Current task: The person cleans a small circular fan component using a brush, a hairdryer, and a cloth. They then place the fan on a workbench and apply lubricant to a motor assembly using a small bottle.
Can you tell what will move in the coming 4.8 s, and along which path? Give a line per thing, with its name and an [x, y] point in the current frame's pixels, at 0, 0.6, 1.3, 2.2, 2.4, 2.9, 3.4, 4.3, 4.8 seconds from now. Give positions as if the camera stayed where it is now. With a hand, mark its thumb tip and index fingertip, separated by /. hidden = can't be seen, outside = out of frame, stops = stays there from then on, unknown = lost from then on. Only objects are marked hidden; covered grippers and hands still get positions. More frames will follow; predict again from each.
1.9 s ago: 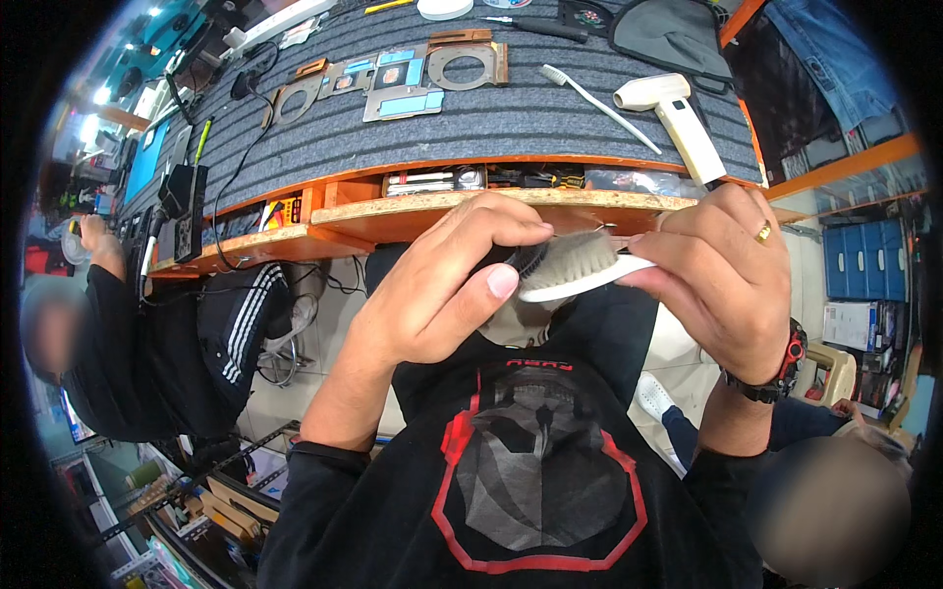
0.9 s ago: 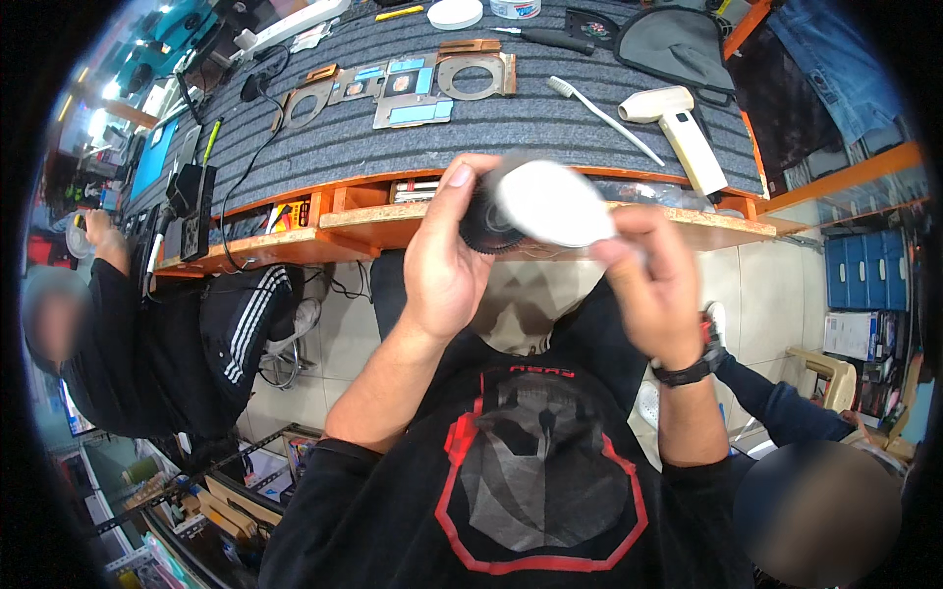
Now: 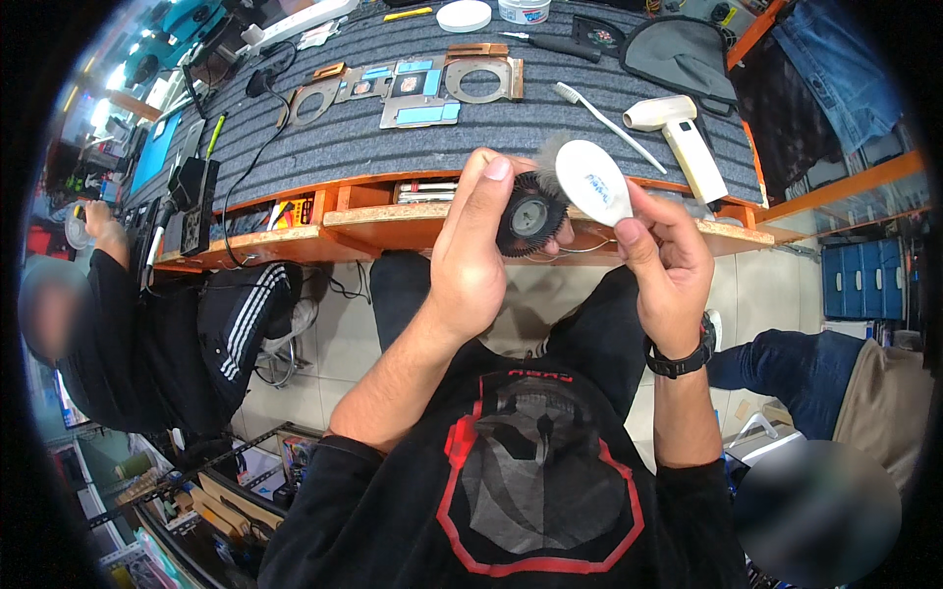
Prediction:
black circular fan rotor: [529, 215] [530, 213] [537, 186] [486, 177] [479, 166] [470, 179] [469, 176] [463, 170] [458, 173]
white oval soft-bristle brush: [594, 184] [583, 202] [589, 185] [497, 228] [487, 205] [516, 175] [506, 190] [502, 173] [507, 175]
left hand: [482, 162]/[544, 183] [493, 160]/[543, 182] [486, 159]/[557, 138] [433, 146]/[523, 144] [406, 123]/[518, 112] [426, 132]/[494, 125] [428, 133]/[483, 133] [423, 129]/[472, 130] [416, 129]/[461, 129]
right hand: [615, 232]/[617, 192] [610, 241]/[614, 202] [616, 229]/[617, 188] [547, 259]/[553, 221] [527, 257]/[534, 215] [555, 222]/[562, 183] [536, 246]/[544, 209] [540, 223]/[547, 185] [543, 225]/[551, 184]

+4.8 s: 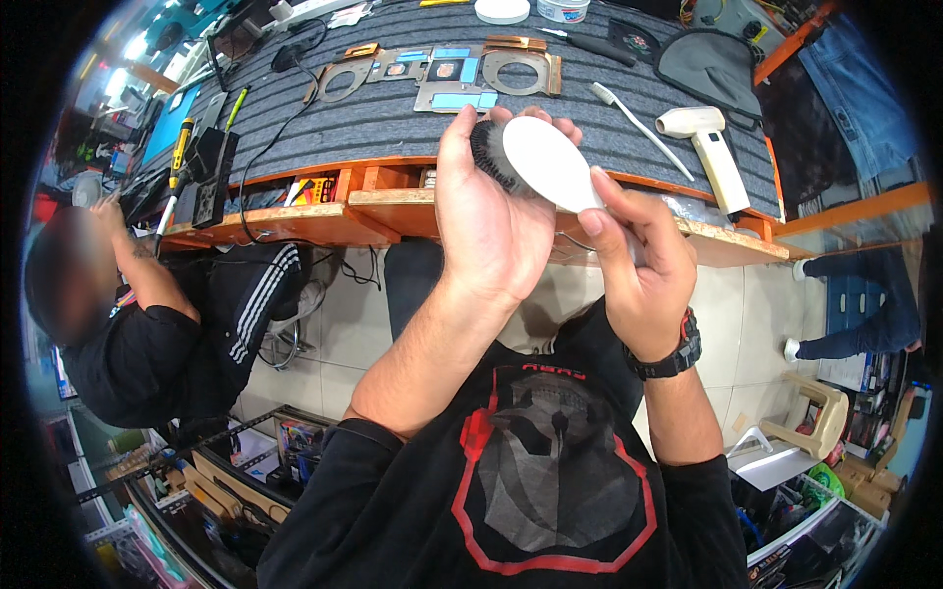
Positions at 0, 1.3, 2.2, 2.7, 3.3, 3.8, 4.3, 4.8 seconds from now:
black circular fan rotor: [504, 159] [503, 159] [518, 162] [529, 168] [559, 199] [541, 202] [531, 215] [527, 227]
white oval soft-bristle brush: [553, 166] [546, 181] [600, 207] [587, 217] [573, 234] [561, 228] [559, 244] [559, 250]
left hand: [464, 111]/[511, 116] [476, 113]/[519, 119] [472, 105]/[545, 109] [475, 106]/[568, 112] [542, 186]/[575, 186] [517, 182]/[541, 180] [515, 212]/[547, 201] [500, 218]/[545, 214]
right hand: [584, 219]/[595, 180] [581, 236]/[592, 195] [631, 242]/[640, 208] [623, 258]/[628, 220] [633, 241]/[639, 218] [631, 242]/[631, 208] [636, 250]/[639, 215] [617, 261]/[630, 226]

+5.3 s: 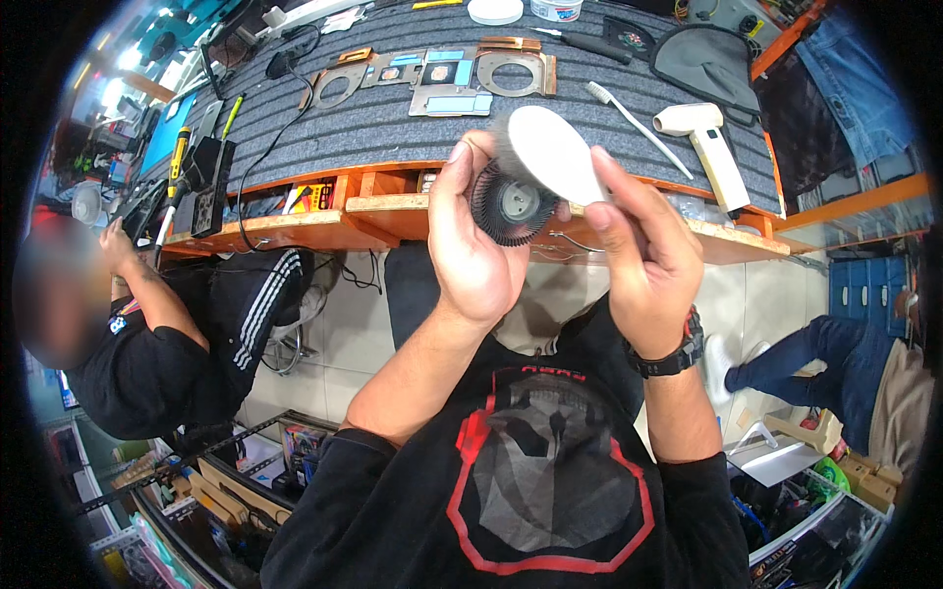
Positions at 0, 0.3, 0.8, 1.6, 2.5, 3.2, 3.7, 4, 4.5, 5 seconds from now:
black circular fan rotor: [514, 197] [498, 207] [503, 169] [490, 181] [473, 176] [506, 188] [481, 194] [464, 191] [497, 204] [539, 225]
white oval soft-bristle brush: [557, 156] [519, 192] [495, 205] [622, 215] [563, 220] [559, 227] [593, 62] [613, 145] [640, 190] [585, 251]
left hand: [424, 153]/[497, 130] [366, 160]/[523, 132] [370, 139]/[512, 135] [444, 131]/[507, 134] [410, 139]/[489, 120] [449, 152]/[527, 125] [443, 148]/[506, 159] [430, 150]/[484, 160] [457, 158]/[518, 168] [521, 204]/[554, 196]
right hand: [569, 227]/[579, 169] [564, 238]/[565, 181] [549, 242]/[545, 185] [595, 261]/[625, 213] [604, 254]/[607, 199] [606, 271]/[599, 216] [634, 82]/[619, 60] [650, 189]/[645, 143] [685, 228]/[672, 173] [655, 246]/[617, 215]

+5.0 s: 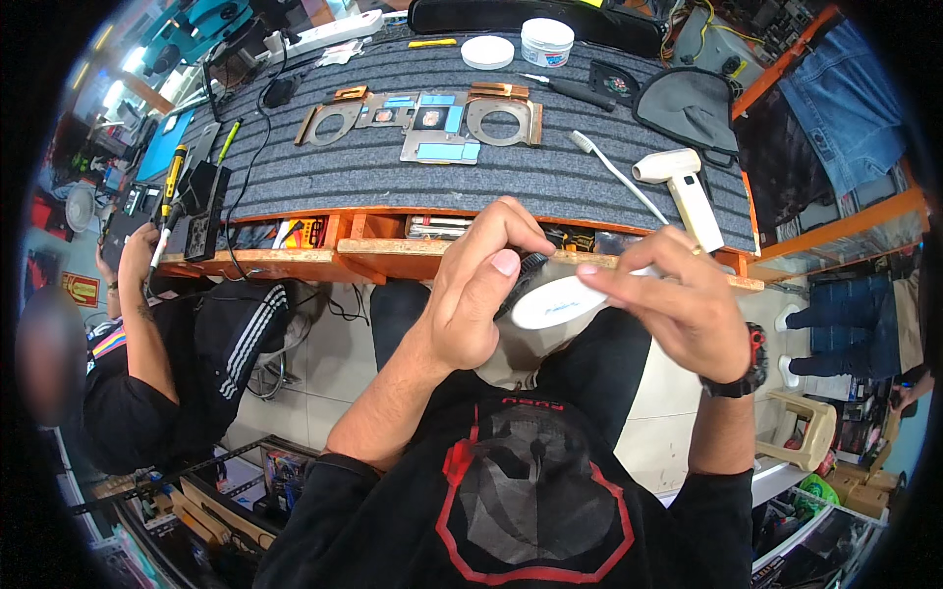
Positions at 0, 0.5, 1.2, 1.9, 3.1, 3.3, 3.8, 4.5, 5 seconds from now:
black circular fan rotor: [522, 278] [529, 268] [527, 215] [576, 223] [591, 251] [583, 250] [599, 248] [609, 253] [602, 239]
white oval soft-bristle brush: [563, 300] [577, 287] [555, 252] [622, 249] [638, 242] [632, 246] [649, 261] [653, 252] [651, 251]
left hand: [505, 260]/[536, 249] [507, 252]/[540, 242] [502, 237]/[513, 160] [563, 272]/[578, 181] [591, 303]/[602, 203] [572, 273]/[585, 197] [589, 309]/[597, 255] [583, 293]/[592, 252] [571, 277]/[580, 273]
right hand: [630, 294]/[594, 268] [629, 292]/[604, 254] [579, 303]/[570, 258] [628, 289]/[625, 246] [646, 287]/[636, 253] [644, 286]/[651, 243] [650, 303]/[636, 265] [656, 297]/[660, 252] [654, 294]/[661, 251]

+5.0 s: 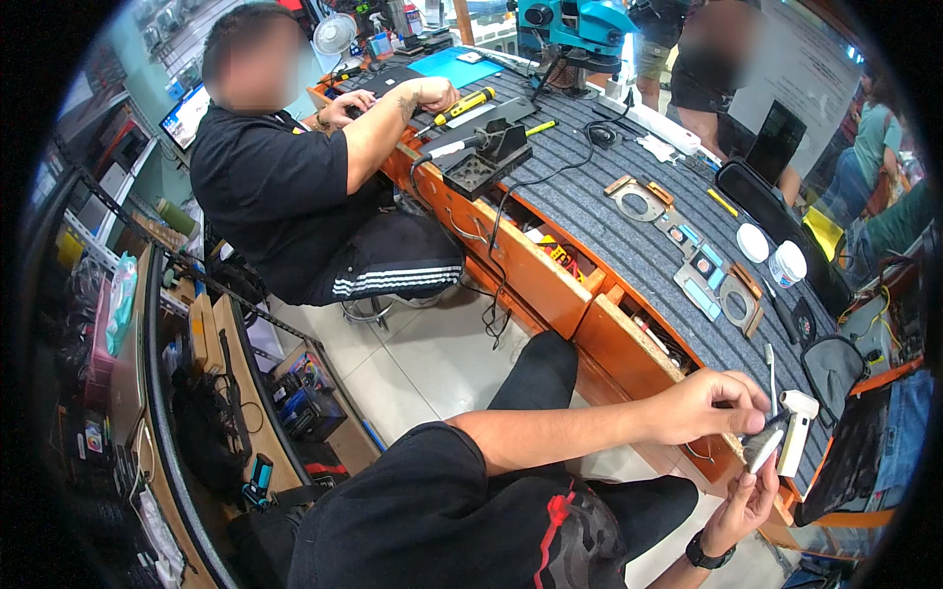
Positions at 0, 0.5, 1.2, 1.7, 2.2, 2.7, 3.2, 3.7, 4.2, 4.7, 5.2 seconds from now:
black circular fan rotor: [775, 421] [775, 427] [767, 435] [746, 422] [727, 403] [731, 404] [737, 420] [736, 397] [734, 396] [735, 394] [723, 361]
white oval soft-bristle brush: [763, 449] [763, 452] [763, 460] [725, 446] [771, 446] [778, 431] [745, 429] [733, 418] [727, 418] [733, 419] [788, 408]
left hand: [753, 431]/[747, 433] [752, 442]/[761, 431] [736, 463]/[748, 440] [720, 444]/[735, 424] [719, 418]/[744, 367] [725, 406]/[746, 373] [730, 418]/[749, 384] [732, 395]/[747, 370] [727, 394]/[746, 371] [727, 372]/[749, 368] [703, 328]/[732, 351]
right hand: [747, 476]/[767, 453] [749, 476]/[772, 453] [739, 487]/[750, 460] [714, 473]/[737, 449] [747, 476]/[762, 448] [762, 464]/[792, 441] [729, 466]/[752, 440] [731, 456]/[756, 429] [729, 450]/[756, 422] [736, 452]/[763, 424] [778, 445]/[799, 423]

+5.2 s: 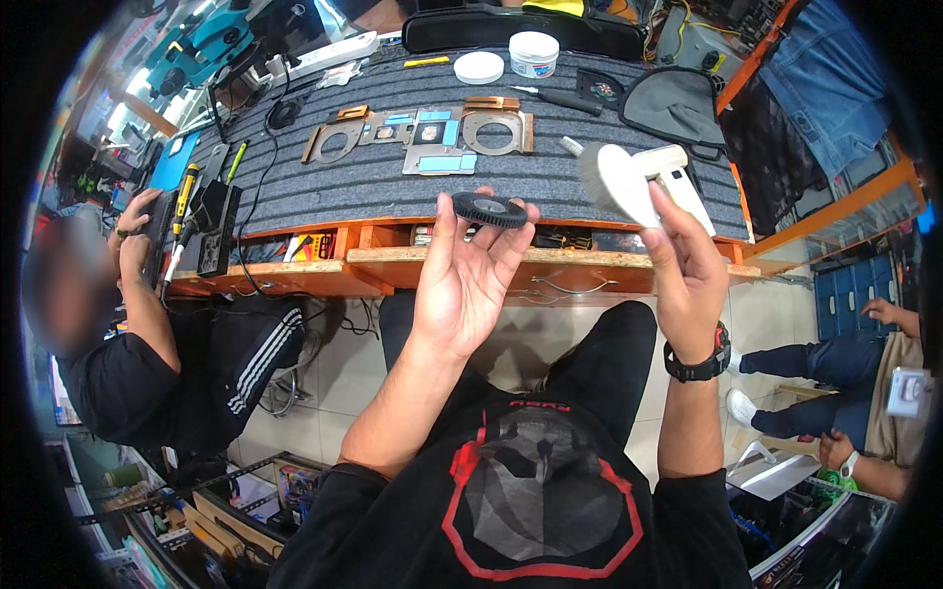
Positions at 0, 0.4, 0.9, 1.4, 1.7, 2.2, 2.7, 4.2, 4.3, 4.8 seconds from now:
black circular fan rotor: [489, 211] [486, 208] [491, 220] [520, 284] [520, 293] [515, 307] [521, 305] [523, 317] stops
white oval soft-bristle brush: [623, 187] [625, 199] [629, 202] [536, 342] [536, 341] [545, 334] [536, 360] [531, 377] [529, 379] [537, 375]
left hand: [432, 203]/[492, 191] [428, 201]/[491, 192] [444, 205]/[495, 187] [544, 255]/[542, 258] [554, 282]/[543, 272] [551, 286]/[540, 280] [561, 288]/[548, 289] [565, 309]/[551, 303] stops
right hand: [647, 233]/[654, 190] [645, 249]/[654, 203] [650, 252]/[657, 207] [594, 339]/[597, 319] [589, 338]/[600, 317] [589, 341]/[599, 320] [592, 357]/[602, 336] [584, 369]/[593, 347] stops

